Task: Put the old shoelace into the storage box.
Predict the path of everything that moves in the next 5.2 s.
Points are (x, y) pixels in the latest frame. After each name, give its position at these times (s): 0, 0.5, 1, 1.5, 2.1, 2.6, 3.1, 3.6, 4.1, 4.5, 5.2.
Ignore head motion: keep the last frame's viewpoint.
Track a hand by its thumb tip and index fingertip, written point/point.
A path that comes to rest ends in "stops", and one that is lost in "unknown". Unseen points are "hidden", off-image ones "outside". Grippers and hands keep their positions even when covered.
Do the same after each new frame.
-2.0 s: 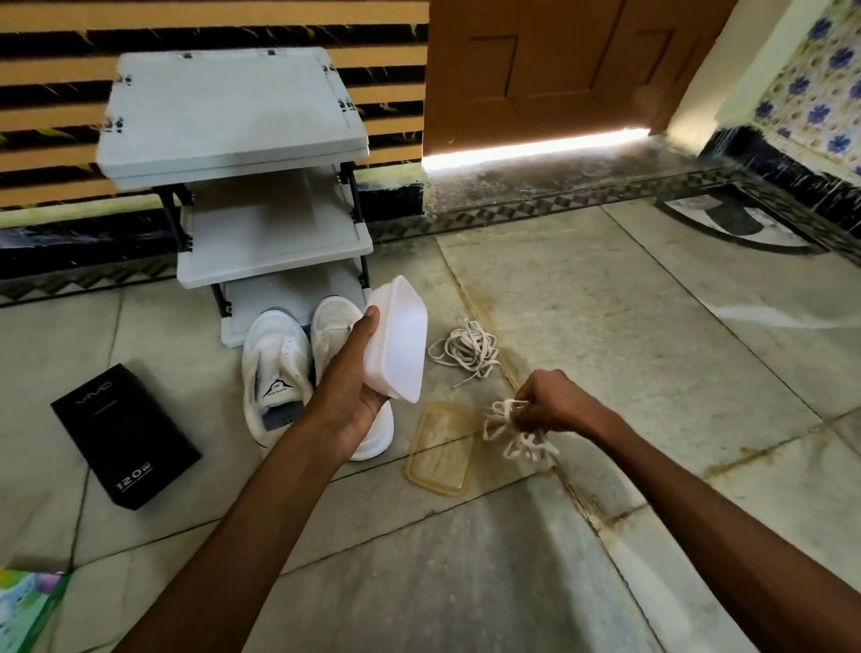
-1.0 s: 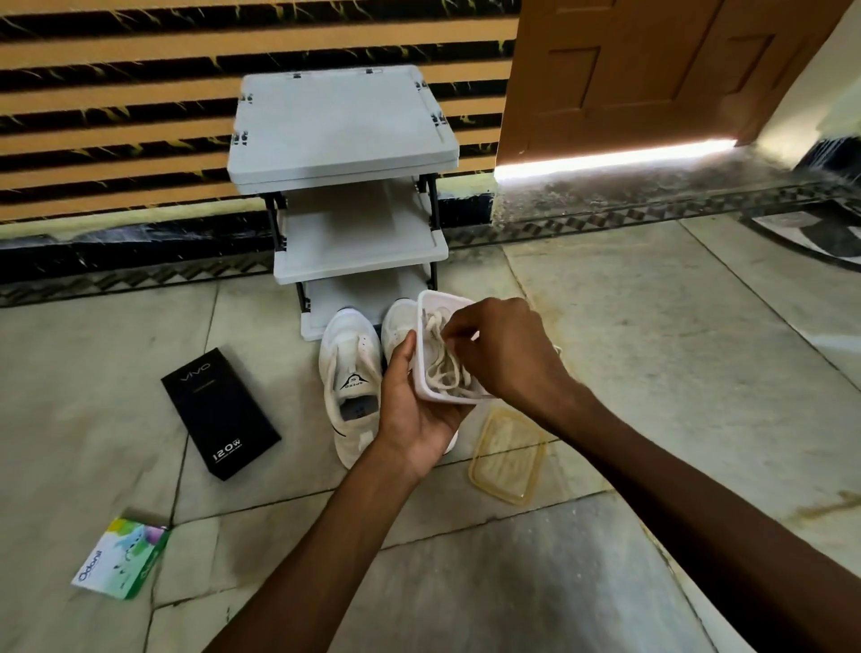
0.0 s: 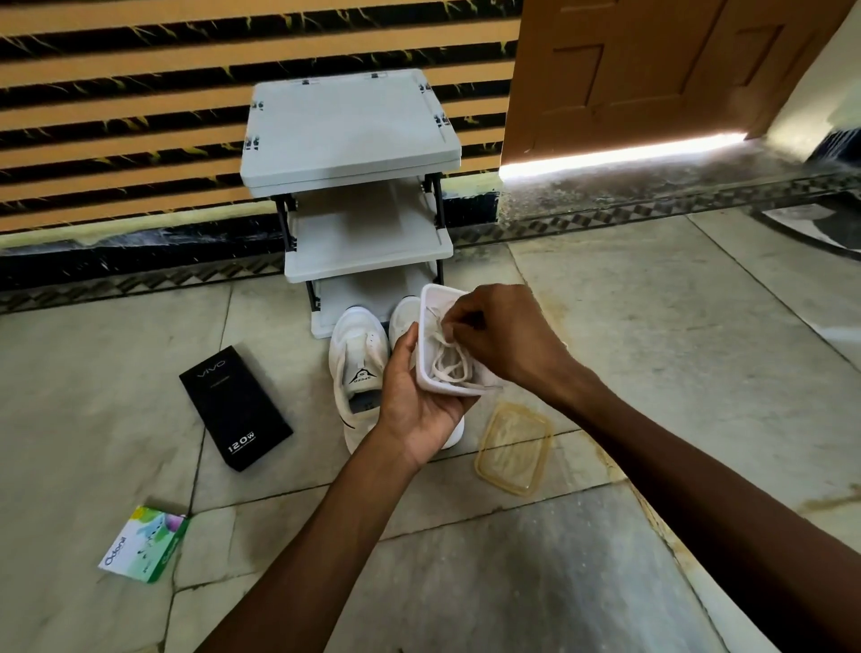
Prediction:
white plastic storage box: (449, 343) (439, 338) (441, 340) (425, 336) (421, 335) (442, 348) (453, 338) (447, 343) (466, 363) (445, 372) (424, 242)
translucent yellow lid: (514, 447) (499, 454) (499, 447) (508, 308) (438, 308) (439, 315) (449, 300) (442, 307) (456, 344) (446, 368) (426, 228)
off-white shoelace: (448, 353) (436, 341) (439, 344) (421, 331) hidden hidden hidden hidden hidden (443, 372) (425, 232)
left hand: (426, 325)/(460, 325) (409, 326)/(444, 321) (409, 327)/(443, 322) (392, 324)/(431, 316) (412, 324)/(449, 326) (428, 323)/(422, 305) (434, 333)/(412, 311) (431, 336)/(407, 319) (414, 307)/(426, 315) (420, 350)/(406, 328) (358, 299)/(367, 286)
right hand: (452, 326)/(444, 328) (513, 502)/(511, 404) (497, 487)/(512, 390) (534, 349)/(525, 326) (439, 358)/(442, 313) (484, 318)/(460, 325) (508, 293)/(483, 301) (474, 326)/(475, 308) (489, 313)/(483, 304) (478, 374)/(468, 358) (452, 249)/(453, 259)

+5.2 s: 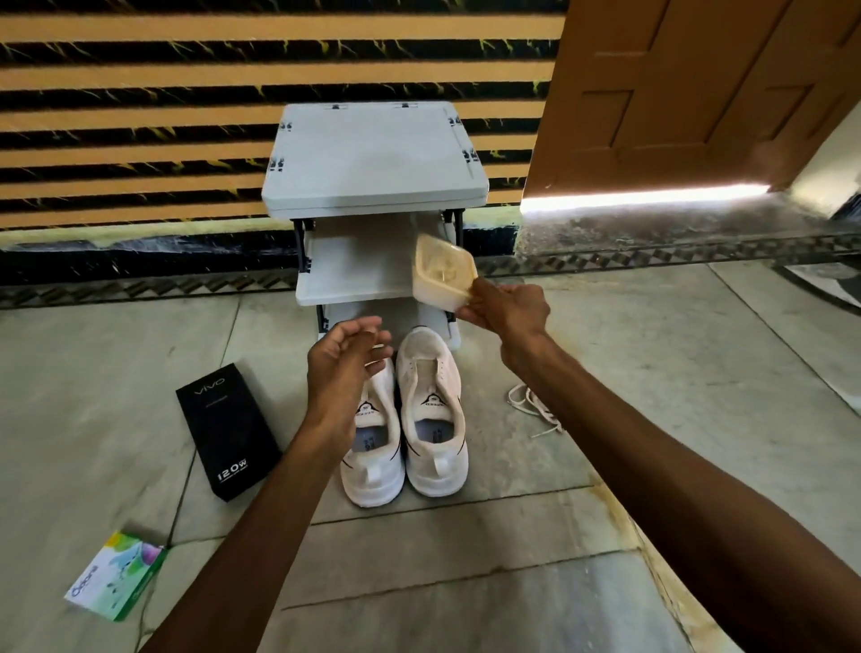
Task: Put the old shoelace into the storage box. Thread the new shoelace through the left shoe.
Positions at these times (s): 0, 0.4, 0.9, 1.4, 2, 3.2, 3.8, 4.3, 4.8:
white plastic storage box: (443, 277) (428, 250) (423, 244) stops
translucent yellow lid: (445, 264) (426, 238) (422, 232) stops
off-white shoelace: (445, 269) (425, 240) (420, 236) (420, 236) hidden hidden hidden hidden hidden
white flat shoelace: (534, 407) (534, 407) (534, 407) (534, 407) (534, 407) (517, 427) (522, 451) (547, 407) (516, 425)
white flat shoelace: (552, 401) (552, 401) (552, 401) (552, 401) (552, 401) (536, 413) (524, 466) (584, 456) (545, 449)
white sneaker: (371, 431) (371, 431) (371, 431) (355, 425) (363, 529) (370, 520) stops
left hand: (370, 333)/(380, 320) (366, 323)/(375, 313) (355, 353)/(356, 342) (345, 401)/(347, 386) (347, 509)/(348, 482) (503, 431)/(508, 427) (511, 427)/(508, 441) (481, 399)/(478, 417) (497, 425)/(492, 438)
right hand: (471, 288)/(472, 297) (453, 240)/(455, 256) (428, 304)/(418, 313) (364, 391)/(371, 385) (380, 512)/(378, 489) (518, 443)/(521, 445) (526, 439)/(517, 440) (609, 406)/(601, 408) (526, 416)/(529, 428)

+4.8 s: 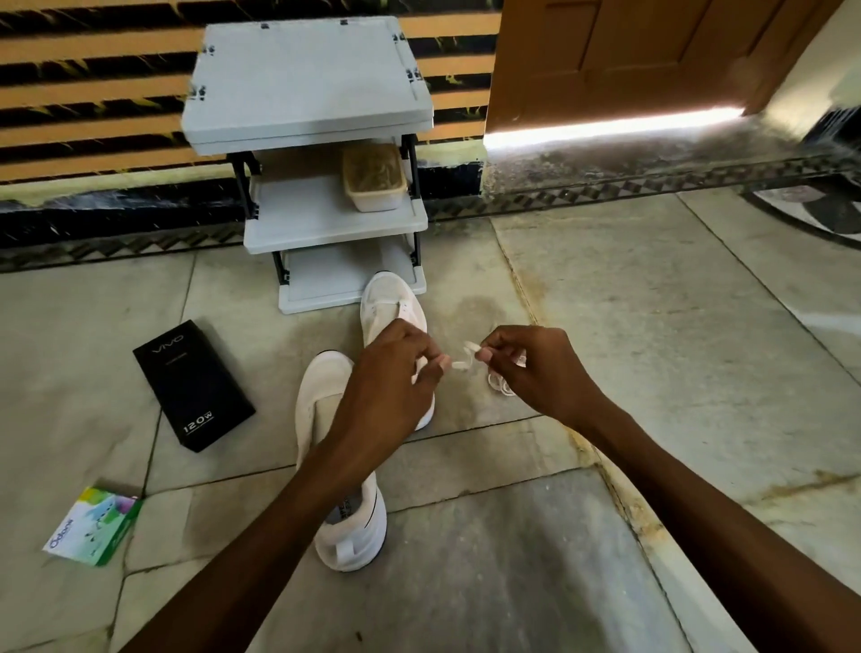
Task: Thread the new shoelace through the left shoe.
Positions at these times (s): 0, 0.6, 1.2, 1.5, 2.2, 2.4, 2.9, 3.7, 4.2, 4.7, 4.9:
white flat shoelace: (467, 355) (479, 374) (483, 346) (472, 346) (474, 337) (489, 341) (482, 366) (489, 376) (500, 378) (515, 362) (517, 350)
white flat shoelace: (503, 380) (490, 382) (544, 366) (513, 375) (516, 387) (528, 375) (520, 365) (508, 391) (516, 396) (545, 381) (574, 371)
left hand: (447, 356)/(442, 368) (478, 378)/(466, 388) (430, 363)/(433, 378) (445, 361)/(436, 368) (463, 344)/(452, 368) (472, 362)/(459, 385) (446, 348)/(441, 356) (494, 339)/(491, 352) (516, 342)/(516, 357) (514, 333)/(517, 343) (508, 307)/(517, 320)
right hand: (479, 347)/(483, 359) (489, 355)/(481, 363) (551, 327)/(546, 344) (488, 336)/(485, 340) (505, 340)/(496, 359) (541, 334)/(530, 350) (532, 319)/(515, 335) (507, 318)/(494, 333) (521, 314)/(513, 329) (578, 321)/(565, 340) (604, 339)/(587, 351)

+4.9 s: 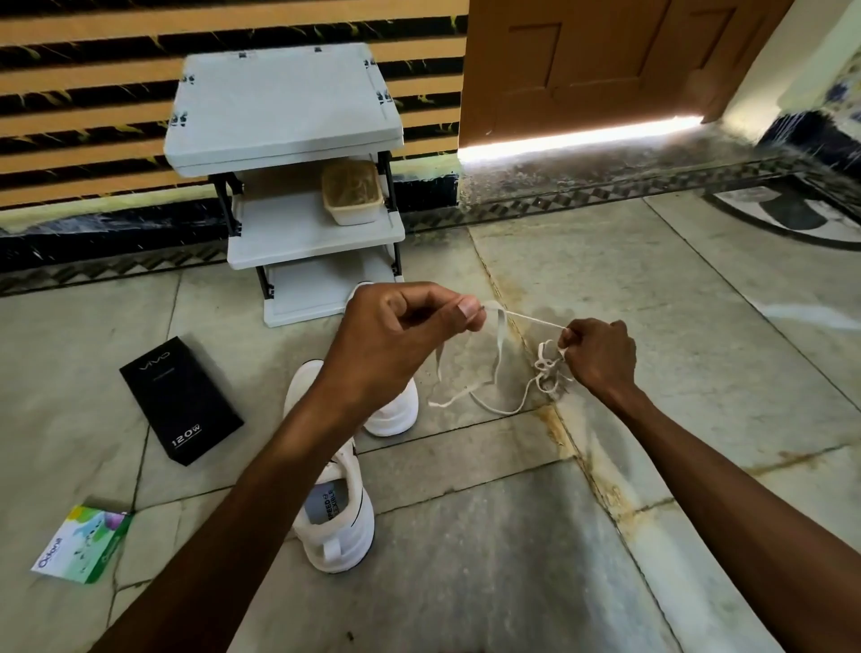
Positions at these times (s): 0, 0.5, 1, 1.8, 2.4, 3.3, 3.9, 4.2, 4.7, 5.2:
white flat shoelace: (495, 350) (472, 386) (477, 396) (488, 385) (478, 393) (459, 399) (441, 391) (439, 372) (432, 366) (437, 432)
white flat shoelace: (549, 368) (500, 363) (500, 380) (532, 362) (532, 365) (550, 369) stops
left hand: (471, 304)/(481, 316) (472, 357)/(466, 364) (496, 347)/(494, 361) (487, 339)/(498, 348) (466, 334)/(481, 346) (446, 348)/(455, 363) (416, 337)/(429, 349) (405, 327)/(412, 338) (372, 287)/(387, 299) (392, 367)/(390, 370)
right hand: (576, 336)/(561, 348) (515, 331)/(509, 346) (506, 337)/(497, 344) (543, 336)/(535, 345) (502, 390)/(491, 355) (466, 356)/(459, 346) (472, 339)/(472, 360) (510, 364)/(503, 384) (512, 394)/(505, 410) (464, 369)/(461, 382)

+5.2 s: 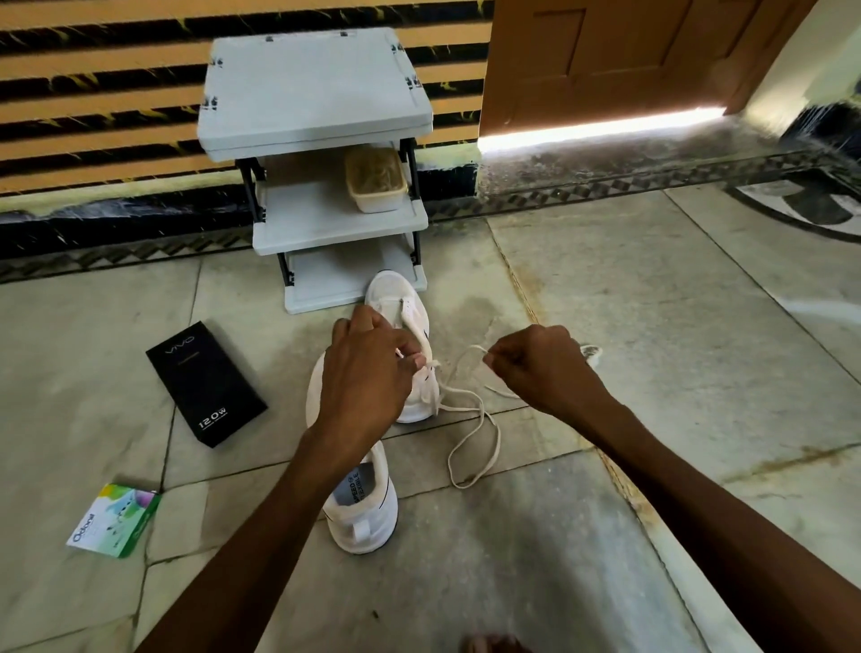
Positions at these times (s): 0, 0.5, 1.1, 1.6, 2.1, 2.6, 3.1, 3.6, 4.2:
white flat shoelace: (465, 417) (464, 416) (462, 419) (459, 411) (456, 415) (456, 415) (451, 416) (445, 415) (408, 323)
left hand: (422, 352)/(420, 355) (431, 349)/(438, 345) (431, 352)/(438, 341) (431, 346)/(434, 334) (420, 333)/(414, 321) (402, 334)/(407, 327) (389, 325)/(395, 321) (340, 313)/(349, 308) (232, 377)/(210, 379)
right hand: (491, 356)/(488, 370) (452, 343)/(449, 336) (437, 358)/(449, 326) (434, 340)/(449, 318) (418, 329)/(415, 353) (410, 332)/(409, 350) (397, 325)/(396, 348) (409, 321)/(401, 354) (444, 307)/(441, 344)

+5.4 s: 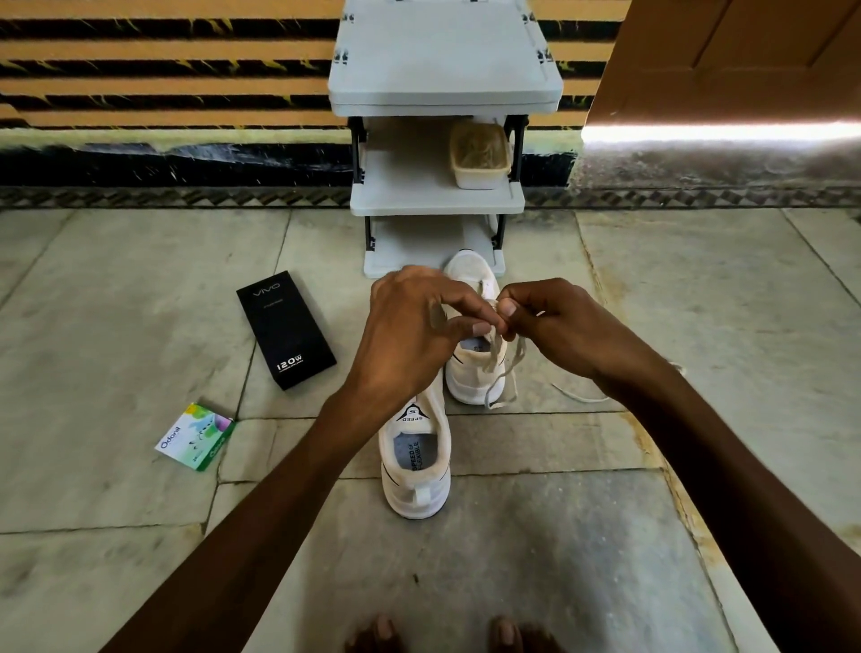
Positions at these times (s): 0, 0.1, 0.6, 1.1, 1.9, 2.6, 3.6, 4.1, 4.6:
white flat shoelace: (500, 353) (501, 353) (500, 340) (435, 322) (419, 316) (515, 445) (491, 446) (512, 434) (507, 443)
white sneaker: (413, 428) (413, 428) (413, 428) (413, 428) (413, 428) (413, 428) (413, 417) (413, 419) (414, 456)
left hand: (492, 323)/(500, 314) (491, 328)/(501, 314) (443, 322)/(459, 319) (357, 336)/(371, 334) (332, 325)/(342, 320) (493, 391)/(496, 383) (410, 373)/(399, 357) (388, 382)/(387, 373) (384, 423)/(392, 401)
right hand: (499, 298)/(497, 335) (498, 300)/(497, 337) (499, 297)/(493, 335) (518, 306)/(511, 342) (513, 299)/(526, 327) (541, 403)/(537, 389) (434, 362)/(441, 355) (406, 369)/(409, 357) (406, 399)/(407, 393)

